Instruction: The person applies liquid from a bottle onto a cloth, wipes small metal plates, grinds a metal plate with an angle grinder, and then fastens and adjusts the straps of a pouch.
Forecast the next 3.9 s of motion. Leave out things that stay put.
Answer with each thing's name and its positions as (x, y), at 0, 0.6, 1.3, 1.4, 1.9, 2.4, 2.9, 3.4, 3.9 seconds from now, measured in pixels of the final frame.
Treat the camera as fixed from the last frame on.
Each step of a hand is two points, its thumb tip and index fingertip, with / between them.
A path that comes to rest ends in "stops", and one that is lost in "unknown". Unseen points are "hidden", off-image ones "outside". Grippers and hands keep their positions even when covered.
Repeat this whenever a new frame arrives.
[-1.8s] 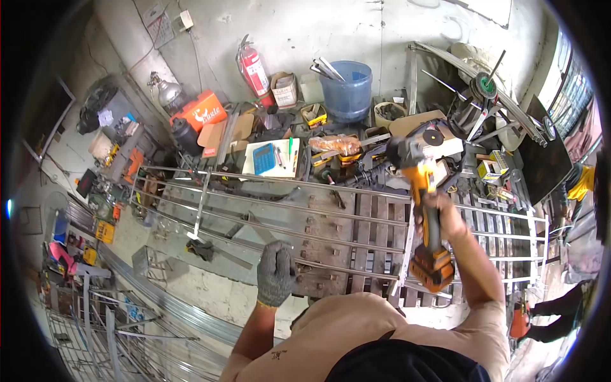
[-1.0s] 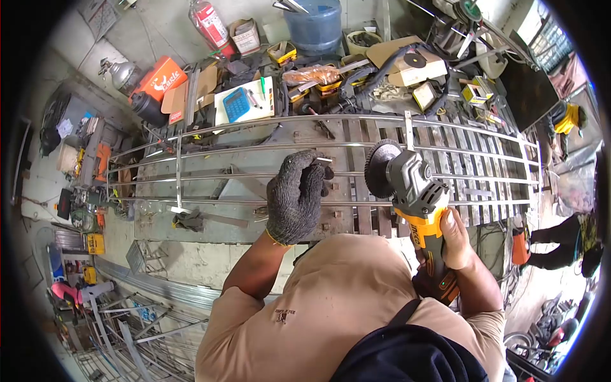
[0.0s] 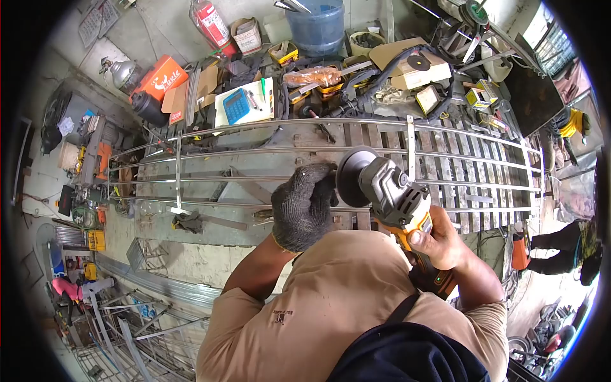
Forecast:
yellow and black cordless angle grinder: (409, 220) (407, 220) (412, 220) (411, 219) (452, 181) (458, 106) (419, 96) (406, 106) (408, 109)
small metal plate: (333, 172) (326, 179) (330, 167) (328, 170) (299, 188) (302, 203) hidden hidden hidden
left hand: (329, 176)/(333, 167) (312, 185)/(323, 164) (326, 177)/(330, 171) (323, 174)/(327, 174) (300, 190)/(302, 197) (303, 205)/(306, 210) (297, 303)/(297, 302) (300, 315)/(297, 315) (305, 327)/(303, 326)
right hand: (407, 236)/(391, 219) (406, 239)/(390, 219) (407, 238)/(393, 223) (408, 232)/(393, 219) (439, 189)/(419, 183) (452, 129)/(445, 101) (421, 106)/(411, 93) (414, 111)/(407, 94) (424, 115)/(418, 99)

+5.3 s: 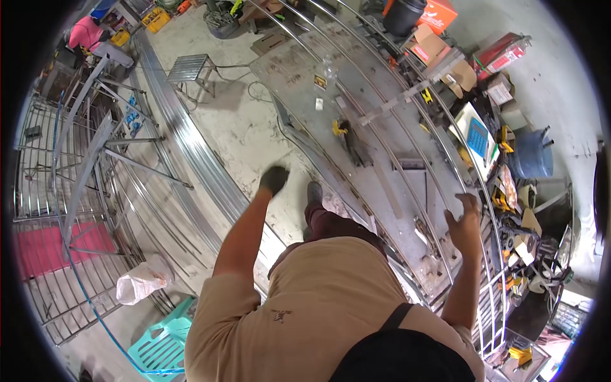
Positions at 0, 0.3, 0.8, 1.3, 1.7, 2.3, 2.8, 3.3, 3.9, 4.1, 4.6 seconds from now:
clear plastic bottle: (329, 72) (329, 72) (315, 55) (215, 9) outside outside outside hidden hidden hidden hidden
left hand: (288, 177)/(281, 176) (241, 281)/(237, 283) (217, 217)/(213, 221) (176, 49)/(177, 38) outside outside outside outside (208, 23)/(208, 24) (212, 31)/(216, 30) (228, 59)/(234, 59)
right hand: (449, 213)/(458, 194) (353, 98)/(362, 67) (304, 63)/(314, 49) (206, 16)/(221, 2) outside outside outside outside (183, 20)/(195, 23) (166, 49)/(178, 54) (151, 100)/(160, 114)

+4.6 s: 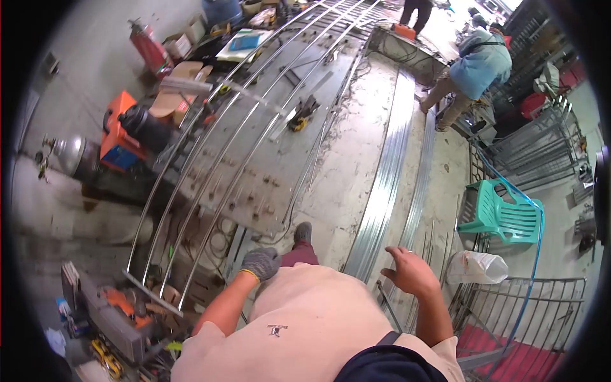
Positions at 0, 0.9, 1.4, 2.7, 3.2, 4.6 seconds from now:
black pouch with buckle straps: hidden hidden hidden (430, 25) (443, 15) (434, 30)
left hand: (279, 258)/(273, 257) (379, 100)/(374, 100) (392, 69)/(388, 69) (388, 32)/(387, 30) (436, 19)/(437, 21) (394, 7)/(395, 9)
right hand: (384, 272)/(389, 249) (470, 104)/(460, 95) (466, 47)/(458, 42) (447, 21)/(448, 21) outside (469, 55)/(468, 55)

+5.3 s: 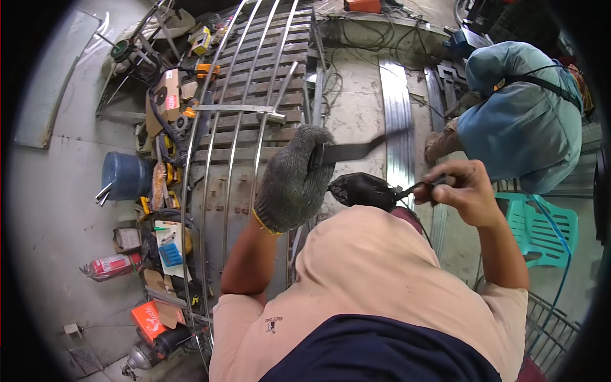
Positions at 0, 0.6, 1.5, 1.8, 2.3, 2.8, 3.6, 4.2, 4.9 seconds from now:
black pouch with buckle straps: (363, 191) (368, 188) (366, 186) (349, 190) (321, 203) (308, 216) (315, 221) (319, 224) (305, 235)
left hand: (327, 155)/(326, 141) (333, 183)/(318, 161) (326, 192)/(337, 192) (315, 191)/(326, 181) (297, 206)/(305, 195) (292, 219)/(306, 212) (281, 217)/(286, 193) (292, 209)/(294, 200) (253, 218)/(243, 210)
right hand: (432, 198)/(427, 178) (418, 175)/(404, 150) (376, 158)/(390, 160) (359, 188)/(355, 161) (333, 219)/(310, 176) (312, 238)/(289, 201) (306, 196)/(303, 196) (307, 198)/(304, 193) (310, 197)/(302, 204)

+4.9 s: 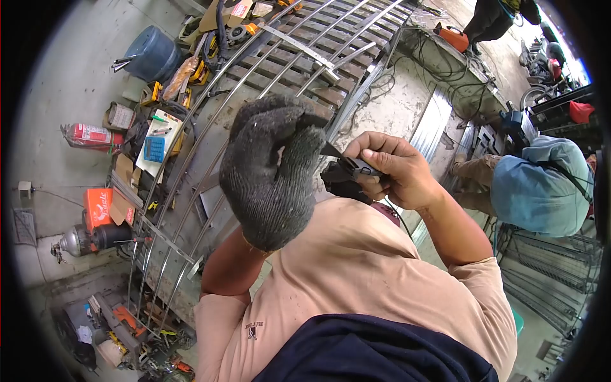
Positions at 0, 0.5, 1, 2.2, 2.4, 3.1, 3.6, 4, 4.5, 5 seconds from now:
black pouch with buckle straps: (346, 181) (338, 193) (353, 174) (284, 104) (205, 47) (170, 55) (190, 97) (191, 97) (216, 125) (206, 119)
left hand: (314, 130)/(309, 115) (362, 115)/(359, 98) (354, 159)/(340, 136) (304, 129)/(292, 83) (222, 65)/(219, 15) (184, 61)/(168, 49) (207, 93)/(186, 78) (212, 94)/(197, 86) (222, 136)/(213, 122) (208, 132)/(200, 116)
right hand: (364, 150)/(347, 153) (359, 155)/(344, 174) (380, 122)/(357, 133) (311, 52)/(294, 52) outside outside (192, 7)/(190, 9) (181, 48)/(192, 28) (211, 108)/(206, 95) (213, 102)/(193, 99)

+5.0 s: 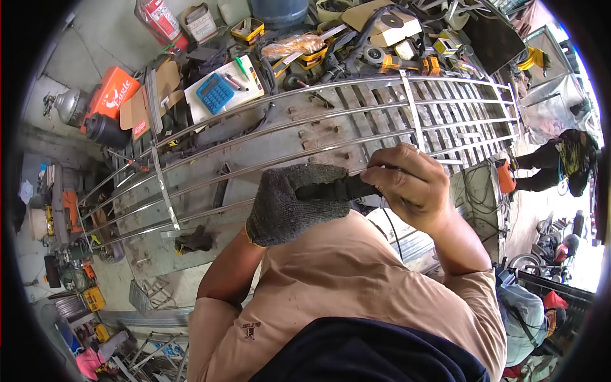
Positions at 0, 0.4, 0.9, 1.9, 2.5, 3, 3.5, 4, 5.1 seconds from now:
black pouch with buckle straps: (355, 198) (355, 200) (351, 188) (380, 194) (392, 185) (384, 196) (383, 194) (375, 191) (383, 194)
left hand: (342, 205)/(344, 177) (343, 207)/(347, 180) (345, 204)/(346, 173) (378, 205)/(371, 187) (392, 196)/(387, 174) (370, 175)/(367, 142) (366, 188)/(372, 150) (369, 187)/(365, 155) (378, 202)/(384, 167)
right hand: (377, 189)/(370, 176) (376, 205)/(360, 183) (371, 183)/(369, 174) (444, 129)/(444, 116) (470, 114)/(462, 102) (432, 129)/(412, 129) (386, 168)/(389, 152) (378, 160)/(383, 156) (374, 187)/(380, 180)

